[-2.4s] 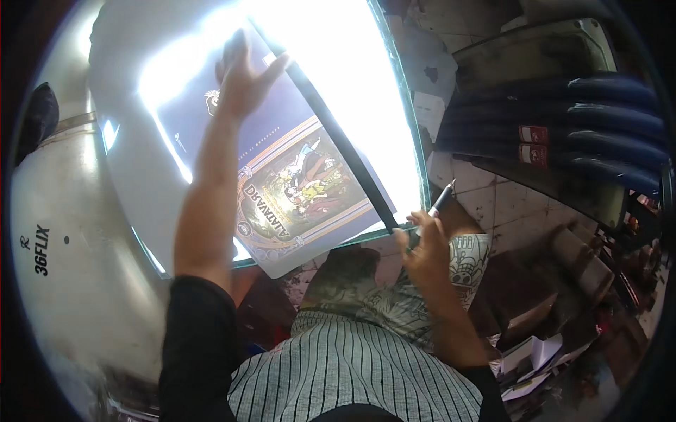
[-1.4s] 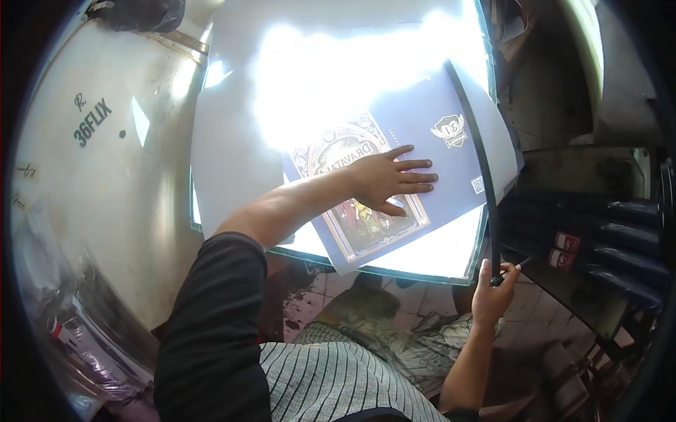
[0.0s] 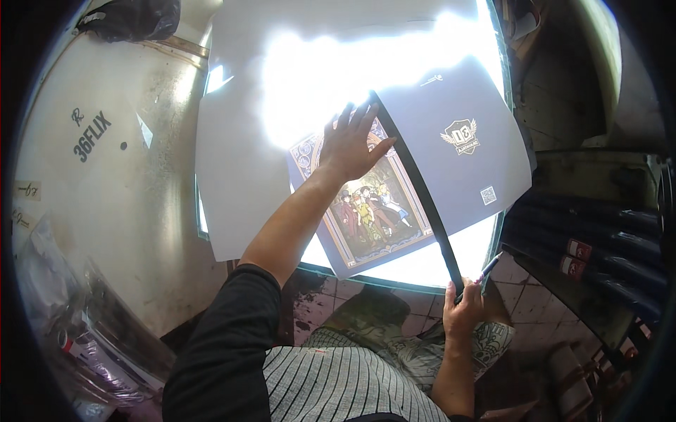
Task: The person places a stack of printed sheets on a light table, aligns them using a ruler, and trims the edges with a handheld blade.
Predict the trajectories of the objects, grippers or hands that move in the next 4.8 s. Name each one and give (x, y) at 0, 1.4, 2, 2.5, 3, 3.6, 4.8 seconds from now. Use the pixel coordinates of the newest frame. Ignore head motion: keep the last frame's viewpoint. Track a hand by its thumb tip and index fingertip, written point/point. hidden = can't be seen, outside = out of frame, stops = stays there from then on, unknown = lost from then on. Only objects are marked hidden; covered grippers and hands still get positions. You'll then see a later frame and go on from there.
pen-shaped craft blade: (488, 269) (483, 270) (484, 269) (493, 280) (406, 96) (496, 282) (482, 284)
left hand: (391, 138)/(371, 103) (402, 152)/(368, 99) unknown
right hand: (452, 281)/(463, 275) (452, 288)/(460, 274) (453, 288)/(461, 273) (479, 260)/(484, 249) (393, 92)/(393, 87) (481, 272)/(491, 265) (454, 296)/(459, 279)

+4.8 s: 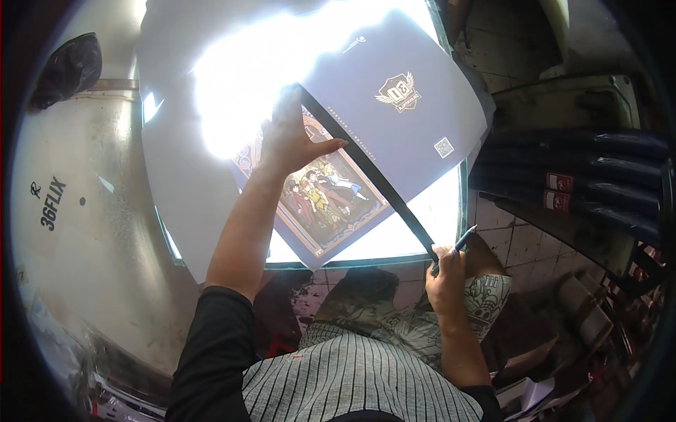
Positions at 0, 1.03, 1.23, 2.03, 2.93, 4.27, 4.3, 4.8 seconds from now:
pen-shaped craft blade: (462, 242) (464, 242) (464, 241) hidden (462, 238) (472, 238) (477, 231) (332, 75)
left hand: (338, 137)/(302, 82) (346, 144)/(295, 87) (347, 144)/(297, 86) (346, 146)/(294, 89) (343, 150)/(291, 89) (345, 147)/(293, 83) (346, 148)/(294, 82) (353, 151)/(298, 86)

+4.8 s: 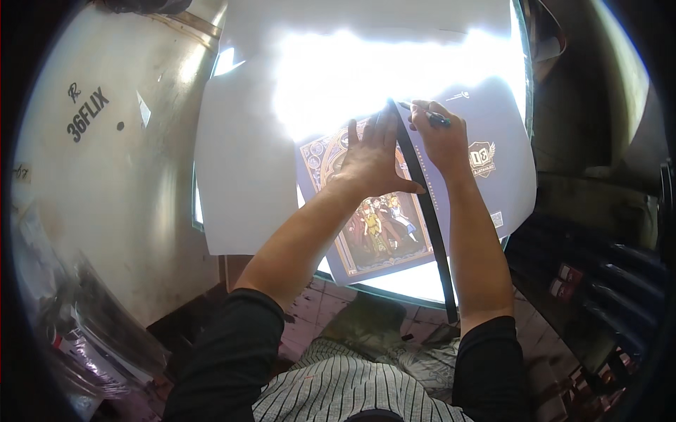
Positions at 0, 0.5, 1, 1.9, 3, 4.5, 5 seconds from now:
long dark ruler: (429, 211) (430, 214) (429, 216) (416, 209) (493, 159) (437, 196) (447, 180)
pen-shaped craft blade: (429, 116) (428, 110) (477, 316) (459, 302) hidden (464, 301) (470, 283)
blue printed cover sheet: (416, 177) (416, 177) (416, 177) (412, 172) outside hidden hidden
blue printed cover sheet: hidden hidden hidden hidden hidden (318, 176) (338, 204)
left hand: (419, 191)/(391, 110) (417, 190)/(390, 108) (416, 187)/(387, 108) (383, 162)/(344, 114) (377, 13)/outside (260, 161)/(244, 140) (435, 115)/(425, 79)
right hand: (414, 110)/(413, 104) (412, 107)/(408, 104) (463, 304)/(464, 299) (441, 315)/(453, 300) (475, 302)/(484, 298) (432, 304)/(446, 303) (439, 282)/(456, 276)

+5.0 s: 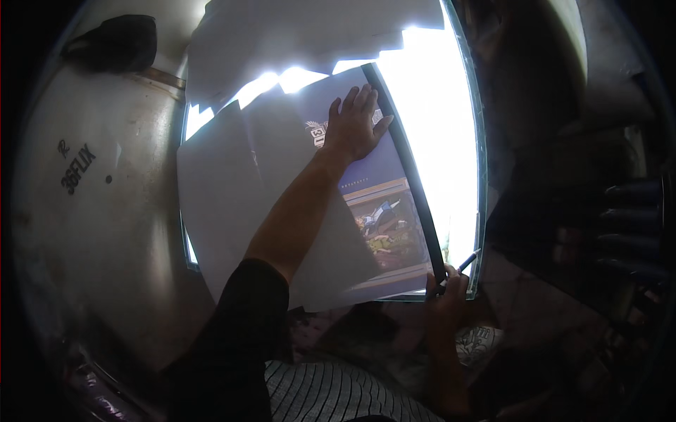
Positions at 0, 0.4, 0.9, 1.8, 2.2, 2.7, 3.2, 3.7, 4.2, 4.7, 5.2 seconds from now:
long dark ruler: (413, 174) (410, 174) (409, 175) (410, 183) (407, 196) (405, 196) (405, 196) (408, 196) (403, 182) stops
pen-shaped craft blade: (463, 267) (453, 270) (448, 272) (452, 277) (444, 284) (448, 285) stops
right hand: (431, 274)/(447, 265) (429, 277)/(440, 264) (431, 285)/(435, 267) (433, 293)/(439, 275) (428, 295)/(435, 278) (427, 294)/(439, 281) stops

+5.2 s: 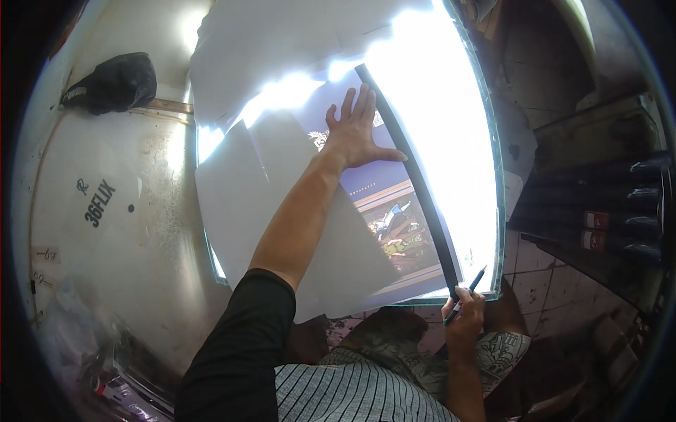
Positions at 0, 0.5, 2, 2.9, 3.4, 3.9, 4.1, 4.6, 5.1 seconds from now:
long dark ruler: (417, 177) (418, 178) (422, 186) (420, 185) (418, 185) (424, 184) (424, 183) (466, 177) (471, 176)
pen-shaped craft blade: (472, 287) (473, 288) (485, 282) (394, 66) (476, 279) (490, 287) (489, 288) (516, 282) (525, 268)
blue printed cover sheet: (346, 193) (346, 193) (346, 193) (346, 193) (346, 193) (346, 193) (351, 195) (397, 191) (396, 194)
blue printed cover sheet: (322, 222) (322, 222) (322, 222) (322, 222) (322, 222) (321, 214) (303, 215) (324, 210) (290, 208)
right hand: (453, 297)/(459, 286) (454, 298)/(460, 285) (467, 278)/(482, 260) (383, 63)/(387, 57) (465, 268)/(469, 262) (451, 300)/(466, 285) (450, 300)/(467, 283) (482, 288)/(510, 264) (499, 277)/(511, 261)

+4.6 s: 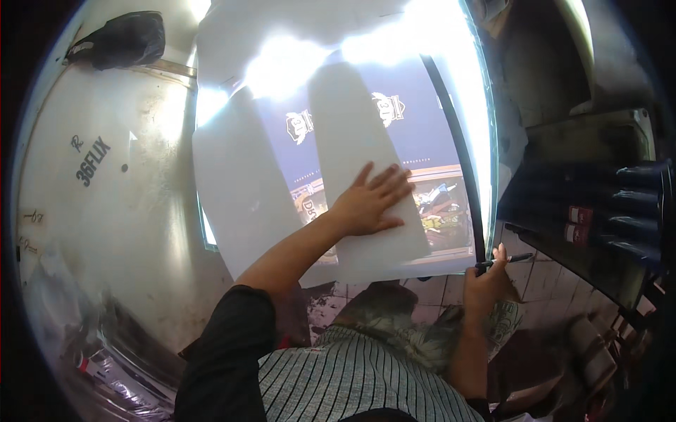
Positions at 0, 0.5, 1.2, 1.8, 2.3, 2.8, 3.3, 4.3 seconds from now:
long dark ruler: (465, 158) (471, 157) (479, 171) (440, 173) (429, 179) (428, 177) (427, 181) (424, 186)
pen-shaped craft blade: (507, 261) (517, 247) (525, 257) (485, 266) (474, 270) (472, 269) (469, 273) (462, 275)
blue printed cover sheet: (401, 164) (398, 168) (419, 165) (415, 157) stops
blue printed cover sheet: (333, 174) (291, 174) (280, 168) stops
left hand: (397, 210)/(397, 169) (252, 169)/(238, 150) (416, 186)/(434, 156) (390, 109)/(388, 92) (409, 115)/(390, 81) (408, 117)/(390, 79) (412, 135)/(389, 78) unknown
right hand: (475, 264)/(503, 243) (492, 254)/(504, 240) (491, 250)/(504, 252) (456, 269)/(470, 258) (445, 274)/(457, 263) (445, 275)/(456, 260) (448, 282)/(451, 266) (443, 282)/(447, 270)

